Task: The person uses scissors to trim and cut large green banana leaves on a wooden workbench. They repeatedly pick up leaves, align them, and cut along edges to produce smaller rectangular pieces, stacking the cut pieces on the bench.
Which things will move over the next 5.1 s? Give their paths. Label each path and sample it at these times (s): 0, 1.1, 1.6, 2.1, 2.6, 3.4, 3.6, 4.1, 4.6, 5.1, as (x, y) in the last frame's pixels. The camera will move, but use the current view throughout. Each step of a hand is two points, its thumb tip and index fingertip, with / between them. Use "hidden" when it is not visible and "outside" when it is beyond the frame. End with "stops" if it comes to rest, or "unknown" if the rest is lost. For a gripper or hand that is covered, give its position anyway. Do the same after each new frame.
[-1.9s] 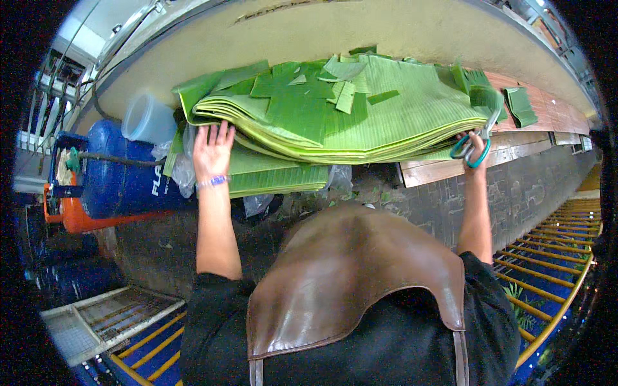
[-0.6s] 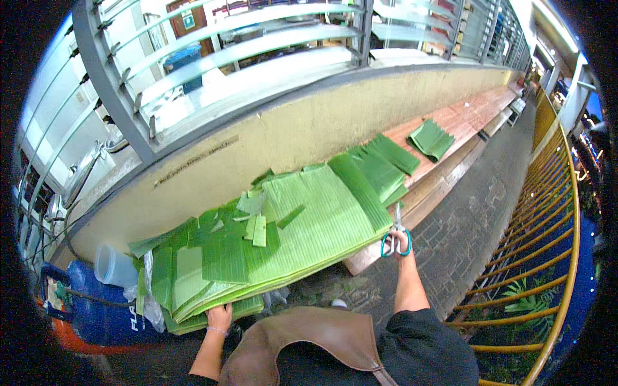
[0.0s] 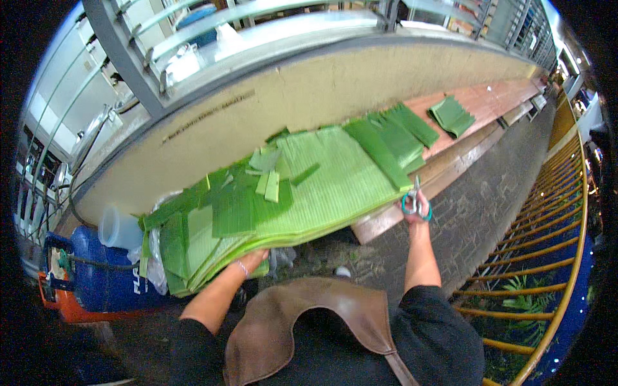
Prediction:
teal-handled scissors: (416, 200) (450, 124) (448, 171) (431, 222) (434, 226) (441, 217) (447, 223) (445, 222) (443, 214) (462, 170)
stack of banana leaves: (285, 203) (287, 176) (288, 197) (298, 213) (316, 201) (339, 188) (338, 188) (287, 249) stops
large banana leaf: hidden hidden (281, 239) (323, 249) (329, 247) (366, 227) (373, 225) (313, 255) (299, 260) (291, 255)
left hand: (264, 251)/(263, 243) (223, 204)/(228, 198) (240, 224)/(233, 208) (296, 251)/(299, 249) (332, 233)/(346, 234) (334, 207)/(339, 202) (336, 202)/(341, 199) (290, 273)/(289, 270) (244, 271)/(248, 272) (203, 262)/(210, 263)
right hand: (421, 191)/(413, 190) (447, 103)/(438, 113) (445, 155)/(441, 165) (432, 207)/(427, 209) (435, 220)/(430, 212) (448, 212)/(439, 206) (455, 219)/(442, 212) (452, 214)/(444, 210) (450, 204)/(442, 202) (461, 151)/(456, 160)

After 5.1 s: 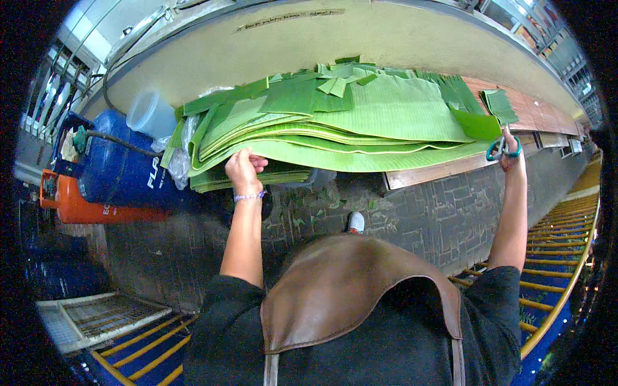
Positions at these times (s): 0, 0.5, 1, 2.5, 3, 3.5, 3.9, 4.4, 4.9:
teal-handled scissors: (503, 145) (539, 119) (502, 136) (457, 157) (439, 189) (433, 183) (434, 179) (435, 178) (452, 163)
large banana leaf: (343, 160) (308, 159) (311, 86) (342, 112) (360, 115) (368, 114) (370, 114) (367, 112) (367, 108)
left hand: (247, 148)/(253, 151) (164, 136)/(172, 145) (166, 147)/(171, 147) (262, 147)/(257, 132) (411, 155)/(415, 147) (409, 151)/(411, 148) (415, 152)/(423, 144) (415, 152)/(422, 147) (419, 152)/(430, 147)
right hand: (507, 127)/(500, 134) (537, 93)/(534, 104) (508, 123)/(498, 114) (452, 150)/(453, 147) (434, 190)/(432, 186) (429, 181)/(425, 180) (429, 176)/(426, 180) (431, 175)/(427, 179) (458, 161)/(441, 157)

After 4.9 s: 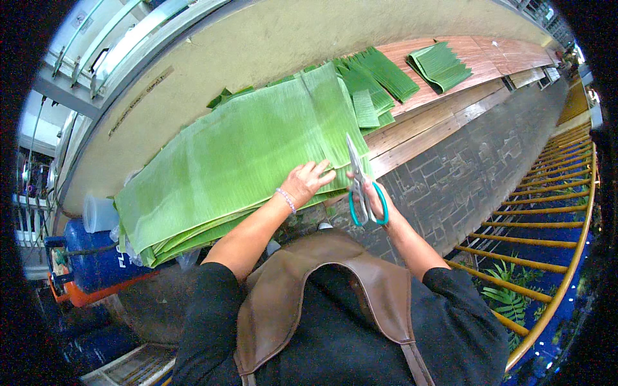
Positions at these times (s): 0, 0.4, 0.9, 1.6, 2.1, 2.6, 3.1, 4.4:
teal-handled scissors: (362, 183) (363, 161) (369, 158) (357, 205) (351, 206) (339, 168) (326, 153) (332, 208)
large banana leaf: (237, 159) (195, 165) (191, 138) (227, 165) (223, 165) (219, 165) (197, 184) (212, 147)
rectangular banana leaf piece: (336, 114) (331, 105) (321, 108) (321, 108) (321, 108) (321, 108) (321, 108) hidden
left hand: (318, 181)/(329, 171) (217, 122)/(221, 100) (244, 147)/(253, 129) (318, 182)/(326, 173) (317, 179)/(327, 169) (314, 184)/(323, 175) (298, 185)/(303, 173) (358, 123)/(368, 108)
right hand: (366, 181)/(350, 177) (363, 151)/(353, 151) (357, 155)/(367, 147) (346, 215)/(350, 200) (339, 214)/(347, 201) (342, 159)/(328, 160) (331, 143)/(311, 150) (331, 222)/(331, 217)

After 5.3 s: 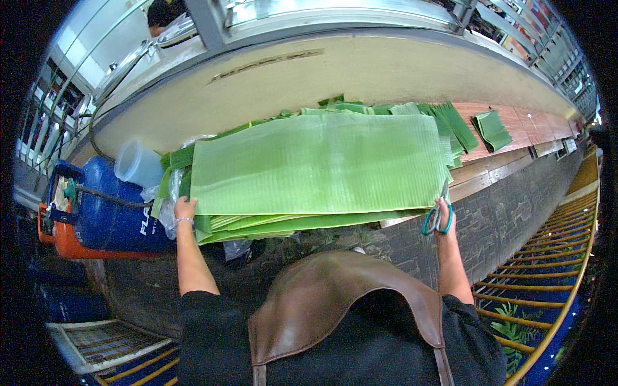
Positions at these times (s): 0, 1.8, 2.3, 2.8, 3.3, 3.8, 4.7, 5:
teal-handled scissors: (440, 209) (449, 199) (481, 173) (374, 251) (269, 261) (257, 262) (262, 265) (265, 264)
large banana leaf: (317, 166) (332, 176) (364, 164) (346, 168) (328, 165) (324, 178) stops
left hand: (195, 198)/(186, 196) (196, 217)/(192, 209) (250, 212)/(250, 201) (272, 208)/(281, 205) (285, 229)/(288, 225) (286, 234)/(291, 231) (287, 240)/(286, 242) (286, 239)/(285, 242)
right hand: (442, 199)/(435, 202) (450, 185)/(450, 187) (476, 163)/(478, 164) (379, 240)/(373, 238) (273, 248)/(268, 254) (262, 249)/(257, 253) (273, 251)/(266, 254) (275, 251)/(267, 250)

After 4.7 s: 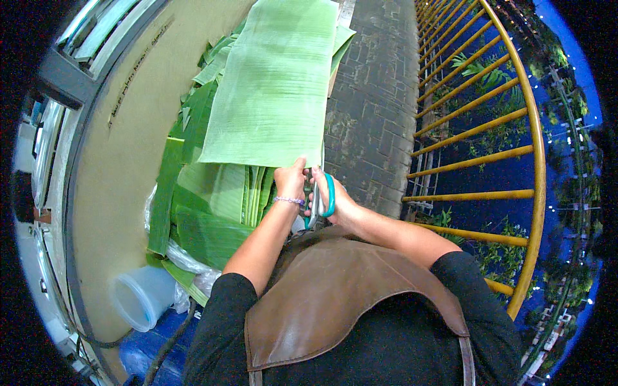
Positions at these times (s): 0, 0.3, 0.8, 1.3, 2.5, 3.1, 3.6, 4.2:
teal-handled scissors: (321, 188) (321, 185) (321, 170) (323, 161) (328, 134) (327, 129) (331, 120) (331, 115)
large banana leaf: (275, 85) (275, 83) (275, 81) (277, 79) (280, 75) (281, 73) (285, 73) (293, 72)
left hand: (304, 156)/(305, 160) (304, 156)/(305, 160) (301, 154)/(300, 164) (302, 153)/(300, 160) (298, 155)/(297, 159) (296, 160)/(295, 164) (294, 161)/(295, 166) (292, 165)/(293, 170)
right hand: (313, 166)/(310, 182) (314, 164)/(306, 179) (316, 146)/(311, 159) (318, 135)/(306, 146) (319, 112)/(305, 121) (319, 105)/(306, 114) (323, 96)/(309, 107) (322, 93)/(312, 102)

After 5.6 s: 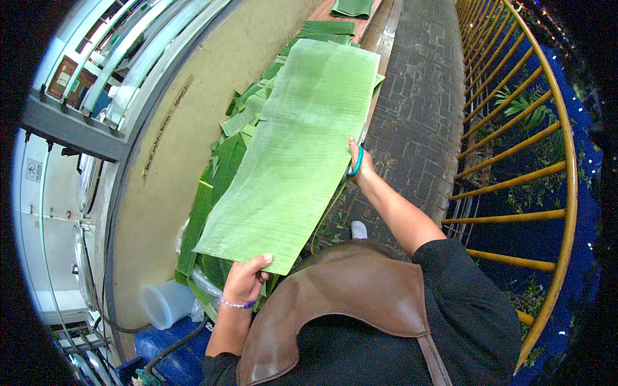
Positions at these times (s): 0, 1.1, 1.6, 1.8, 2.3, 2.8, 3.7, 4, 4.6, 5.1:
teal-handled scissors: (358, 156) (359, 149) (361, 143) (363, 141) (364, 140) (366, 139) (371, 137) (370, 138) (376, 132) (395, 119)
large banana leaf: (297, 154) (294, 159) (294, 159) (293, 162) (288, 163) (284, 169) (286, 171) (284, 169) (280, 177) (267, 192)
thin leaf edge strip: (333, 203) (333, 203) hidden hidden hidden hidden hidden hidden hidden (401, 158)
left hand: (266, 257)/(264, 242) (236, 275)/(232, 251) (215, 285)/(214, 257) (205, 291)/(203, 261) (194, 305)/(190, 273) (180, 312)/(178, 283) (158, 317)/(160, 298) (153, 317)/(159, 301) (154, 320)/(159, 306) (195, 316)/(198, 321)
right hand: (352, 137)/(345, 151) (354, 130)/(349, 143) (356, 127)/(349, 140) (360, 122)/(352, 134) (360, 125)/(352, 134) (362, 122)/(355, 130) (369, 120)/(359, 131) (366, 121)/(360, 133) (372, 117)/(366, 122) (385, 112)/(398, 109)

